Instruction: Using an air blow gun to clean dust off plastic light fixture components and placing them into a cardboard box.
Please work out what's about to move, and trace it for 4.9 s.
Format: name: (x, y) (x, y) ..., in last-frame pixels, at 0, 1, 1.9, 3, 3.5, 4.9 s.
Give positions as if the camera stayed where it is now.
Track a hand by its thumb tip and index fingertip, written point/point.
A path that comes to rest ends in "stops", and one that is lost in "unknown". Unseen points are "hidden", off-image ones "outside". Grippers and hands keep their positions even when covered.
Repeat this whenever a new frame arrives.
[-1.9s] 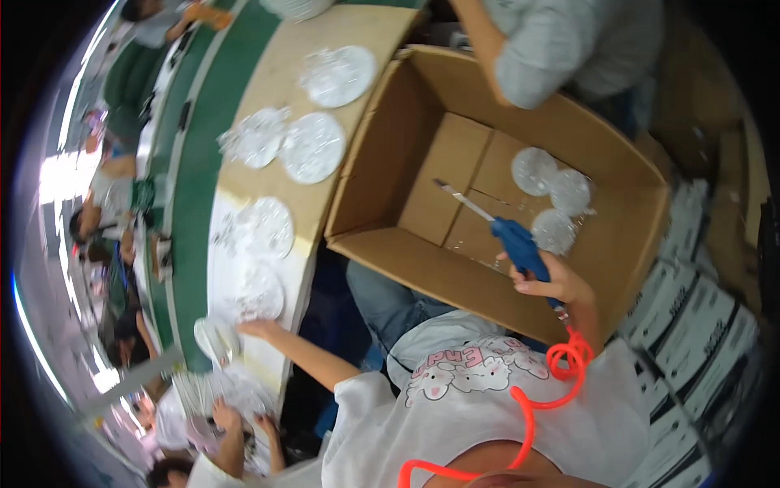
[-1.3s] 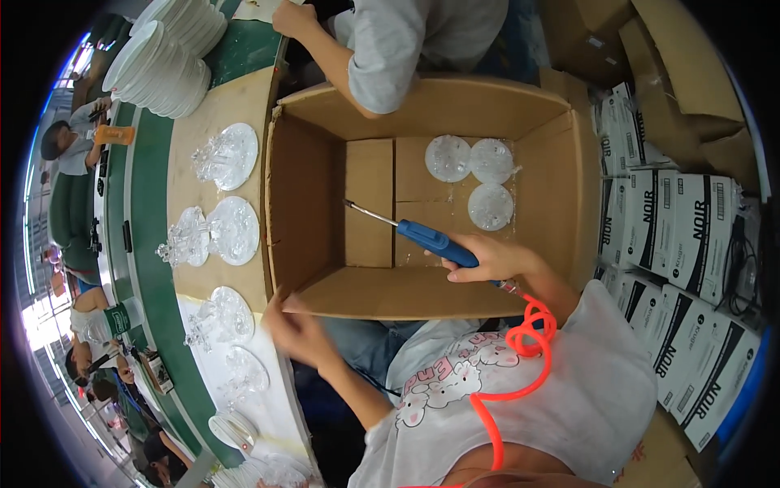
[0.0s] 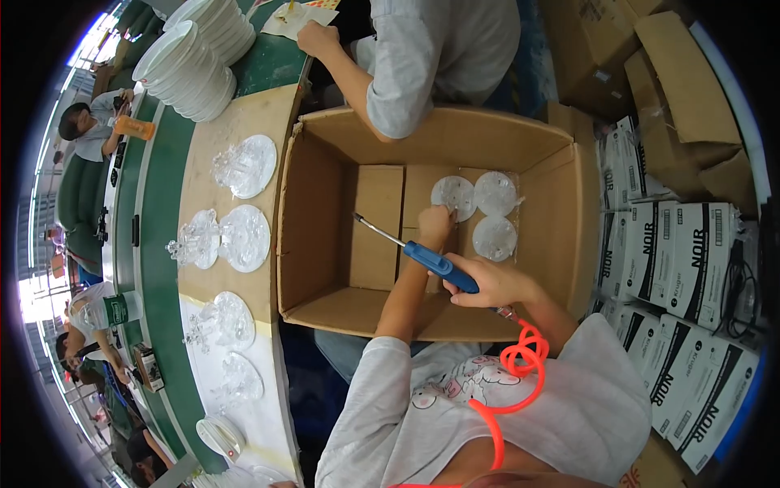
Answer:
blue air blow gun with orange hose: (436, 264) (438, 239) (440, 233) (425, 275) (436, 266) (437, 261)
clear plastic fixture with round base: (453, 198) (412, 276) (428, 286) (364, 227) (347, 229) (344, 229)
left hand: (454, 214)/(442, 216) (418, 276)/(409, 269) (416, 247)/(438, 259) (338, 212)/(355, 208) (318, 219)/(338, 210) (315, 222)/(333, 210)
right hand: (457, 299)/(439, 274) (450, 267)/(446, 234) (453, 266)/(442, 245) (443, 301)/(432, 286) (453, 295)/(442, 279) (455, 286)/(444, 272)

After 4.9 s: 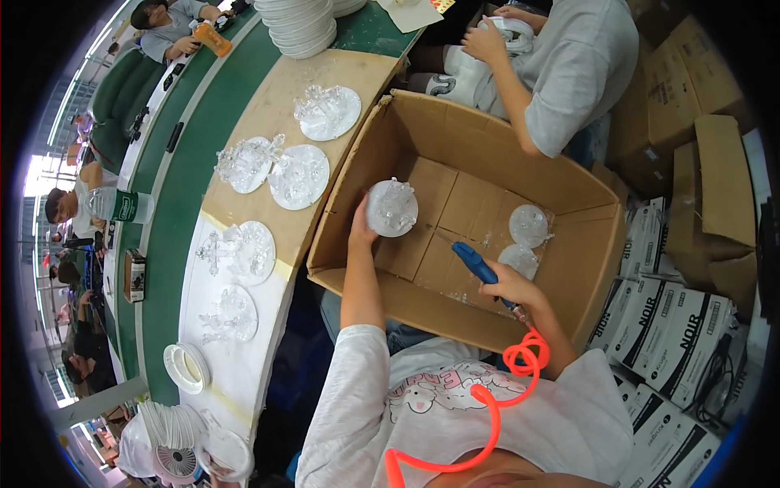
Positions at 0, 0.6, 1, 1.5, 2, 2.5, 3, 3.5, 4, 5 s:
blue air blow gun with orange hose: (474, 262) (467, 265) (462, 273) (466, 268) (473, 264) (469, 269) (474, 262) (471, 268) (505, 259) (492, 254)
clear plastic fixture with round base: (391, 207) (392, 206) (393, 212) (392, 212) (399, 210) (394, 208) (395, 209) (392, 207) (203, 210) (206, 231)
left hand: (366, 191)/(385, 187) (368, 191)/(388, 187) (374, 191)/(394, 193) (374, 190)/(394, 194) (376, 189)/(398, 192) (371, 188)/(394, 189) (374, 187)/(395, 191) (381, 181)/(401, 188) (170, 237)/(186, 211) (149, 252)/(157, 257)
right hand: (483, 290)/(476, 275) (476, 296)/(468, 280) (473, 302)/(463, 286) (479, 298)/(469, 281) (482, 292)/(473, 278) (483, 298)/(475, 280) (482, 296)/(472, 279) (479, 301)/(467, 281) (514, 301)/(489, 277) (495, 295)/(473, 273)

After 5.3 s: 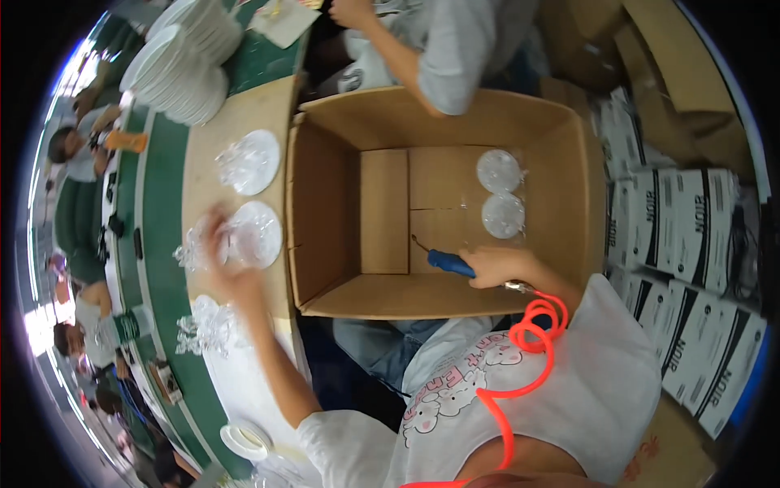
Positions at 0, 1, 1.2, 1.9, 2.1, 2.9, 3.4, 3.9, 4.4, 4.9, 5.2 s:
blue air blow gun with orange hose: (450, 262) hidden hidden (447, 210) (435, 233) (438, 218) (438, 257) (439, 260) (449, 243) (442, 259) (441, 264)
clear plastic fixture with round base: (498, 171) (497, 175) (487, 175) (368, 238) (440, 284) (410, 255) (341, 208) (370, 222) (363, 224) (353, 221) (356, 225)
left hand: (249, 235)/(228, 217) (495, 188)/(501, 185) (475, 174)/(480, 169) (377, 247)/(392, 230) (421, 270)/(435, 254) (377, 241)/(406, 234) (311, 205)/(332, 194) (351, 201)/(365, 208) (337, 206)/(355, 210) (324, 211)/(342, 205) (329, 213)/(346, 210)
right hand: (475, 281)/(470, 261) (449, 313)/(436, 305) (466, 304)/(457, 297) (465, 245)/(461, 220) (449, 273)/(442, 248) (440, 258)/(433, 240) (459, 289)/(447, 274) (456, 287)/(447, 269) (464, 268)/(458, 254) (463, 286)/(452, 267) (463, 289)/(450, 271)

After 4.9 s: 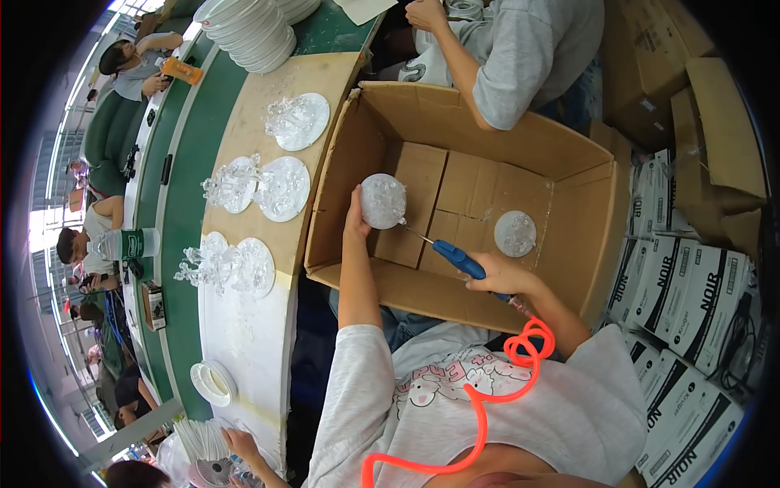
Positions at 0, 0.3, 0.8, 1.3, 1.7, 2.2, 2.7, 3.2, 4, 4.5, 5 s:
blue air blow gun with orange hose: (457, 257) (455, 262) (468, 247) (467, 248) (464, 254) (464, 247) (451, 264) (469, 250) (466, 248) (472, 243) (462, 258)
right hand: (470, 288)/(464, 269) (468, 291)/(462, 271) (477, 277)/(471, 261) (477, 276)/(474, 261) (475, 282)/(472, 268) (474, 279)/(467, 263) (468, 287)/(461, 270) (479, 277)/(476, 261) (478, 277)/(471, 261) (481, 273)/(478, 257) (475, 285)/(467, 266)

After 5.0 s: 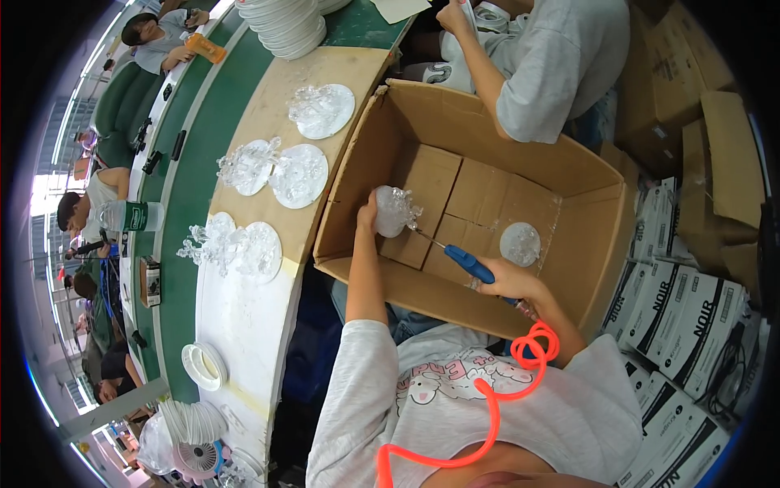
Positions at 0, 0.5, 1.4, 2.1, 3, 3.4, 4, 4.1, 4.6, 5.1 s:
blue air blow gun with orange hose: (468, 264) (509, 237) (481, 250) (499, 237) (468, 258) stops
clear plastic fixture with round base: (394, 211) (336, 237) (239, 315) stops
clear plastic fixture with round base: (520, 244) (520, 244) (520, 244) (519, 243) (425, 210) (425, 209) (415, 207) (417, 206) (412, 207) (407, 206)
left hand: (372, 189)/(383, 199) (293, 240)/(315, 217) (204, 369)/(202, 369) (516, 255)/(522, 246) (405, 202)/(407, 194) (405, 202)/(408, 192) (401, 202)/(401, 197) stops
right hand: (479, 291)/(472, 272) (507, 267)/(497, 250) (483, 284)/(477, 265) (497, 273)/(493, 249) (476, 282)/(482, 273) stops

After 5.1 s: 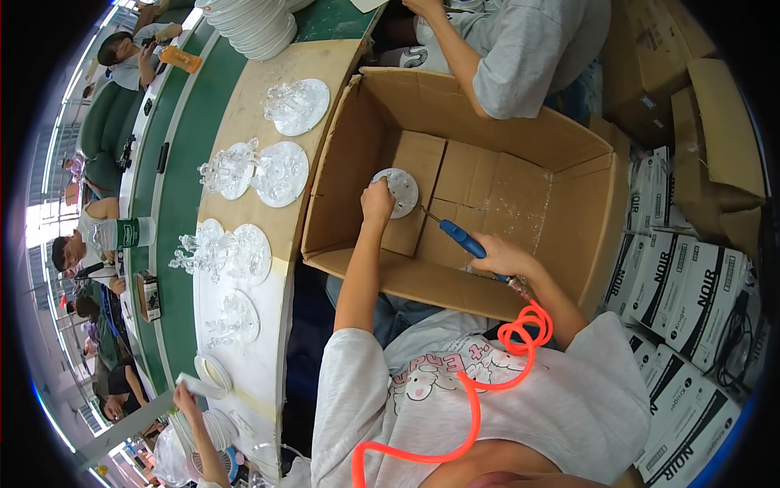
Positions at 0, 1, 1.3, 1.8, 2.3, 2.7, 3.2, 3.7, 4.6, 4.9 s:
clear plastic fixture with round base: (395, 193) (413, 211) (425, 204) (411, 178) (403, 185) (399, 188) (397, 189) stops
left hand: (387, 190)/(385, 181) (396, 203)/(399, 212) (413, 195)/(417, 201) (387, 173)/(394, 170) (368, 181)/(392, 175) (368, 184)/(389, 178) (366, 189)/(383, 180) (369, 188)/(384, 177) stops

